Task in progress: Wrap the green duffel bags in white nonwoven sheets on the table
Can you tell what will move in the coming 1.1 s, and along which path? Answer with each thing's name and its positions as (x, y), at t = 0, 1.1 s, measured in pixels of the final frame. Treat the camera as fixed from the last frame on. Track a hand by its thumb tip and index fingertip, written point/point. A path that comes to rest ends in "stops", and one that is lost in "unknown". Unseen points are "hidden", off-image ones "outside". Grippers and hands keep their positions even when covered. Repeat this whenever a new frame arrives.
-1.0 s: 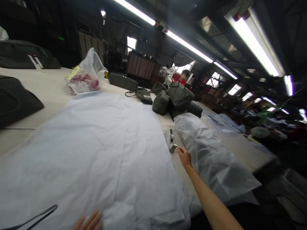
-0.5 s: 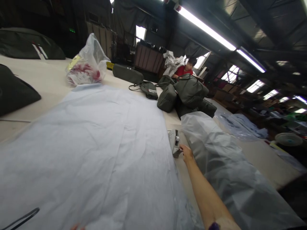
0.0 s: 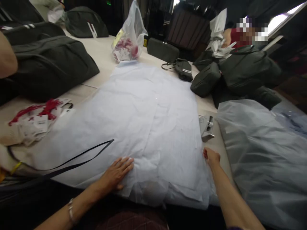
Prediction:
right hand: (200, 143)/(198, 144) (133, 185)/(141, 182)

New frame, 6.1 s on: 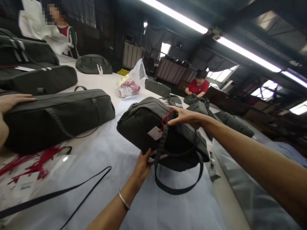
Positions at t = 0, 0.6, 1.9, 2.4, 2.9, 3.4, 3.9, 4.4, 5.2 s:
green duffel bag with white stripes and tag: (161, 134) (144, 138) hidden hidden (141, 136) (142, 140) (150, 145) (152, 133) (152, 133)
green duffel bag: (60, 118) (60, 118) (60, 118) (60, 118) (60, 118) (60, 118) (72, 104) (94, 114) (230, 106)
left hand: (151, 148)/(150, 145) (138, 150)/(137, 149) unknown
right hand: (168, 123)/(167, 106) (140, 126)/(143, 113) (182, 125)/(183, 124) unknown

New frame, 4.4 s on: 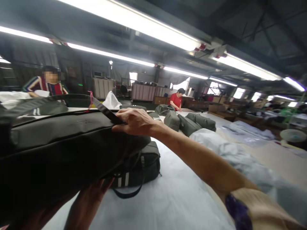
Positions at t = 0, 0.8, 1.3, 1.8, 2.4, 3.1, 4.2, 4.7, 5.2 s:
green duffel bag with white stripes and tag: (139, 166) (139, 166) (139, 166) (139, 166) (109, 159) (116, 160) (119, 158) (123, 158) (124, 162)
green duffel bag: (67, 160) (186, 109) (191, 125) stops
left hand: (94, 176)/(95, 165) (167, 137)/(163, 131) unknown
right hand: (110, 129)/(112, 124) (208, 112)/(205, 114) (201, 129)/(201, 132) unknown

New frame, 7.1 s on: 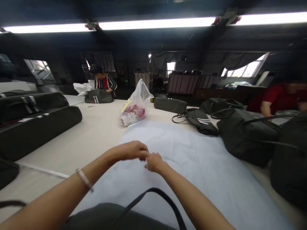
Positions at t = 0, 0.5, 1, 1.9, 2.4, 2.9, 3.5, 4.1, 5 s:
white nonwoven sheet: (158, 176) (156, 176) (157, 172) (160, 171) (153, 182) outside outside outside outside
left hand: (144, 160)/(142, 160) (135, 152)/(134, 148) (132, 144)/(130, 148) (132, 141)/(131, 141) (96, 136)/(100, 132) (2, 208)/(22, 207) outside outside unknown
right hand: (145, 166)/(144, 161) (174, 147)/(172, 147) (194, 148)/(190, 143) (191, 139)/(191, 139) (216, 163)/(218, 163) unknown

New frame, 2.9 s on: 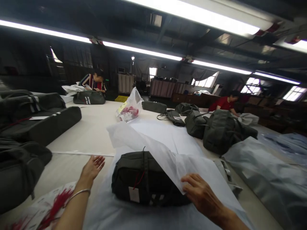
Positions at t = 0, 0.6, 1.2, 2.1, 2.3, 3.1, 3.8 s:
white nonwoven sheet: (166, 160) (162, 156) (149, 167) (155, 166) (150, 164) (158, 172) (157, 221)
left hand: (94, 151)/(102, 152) (108, 122)/(107, 111) (93, 174)/(94, 172) (140, 152)/(145, 143) (182, 179)/(190, 183) (181, 188)/(190, 184) (182, 185)/(188, 181)
right hand: (188, 187)/(186, 194) (186, 191)/(179, 195) (190, 194)/(186, 198) (191, 191)/(187, 194) (190, 193)/(187, 196) outside outside

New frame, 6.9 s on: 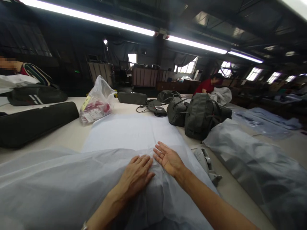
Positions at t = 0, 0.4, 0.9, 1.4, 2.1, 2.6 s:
white nonwoven sheet: (108, 182) (121, 180) (126, 183) (129, 182) (116, 172) (121, 169)
right hand: (159, 144)/(158, 142) (198, 178)/(196, 178) (197, 198)/(199, 199) (199, 175)/(200, 184) (153, 158)/(149, 160) (150, 155)/(144, 156)

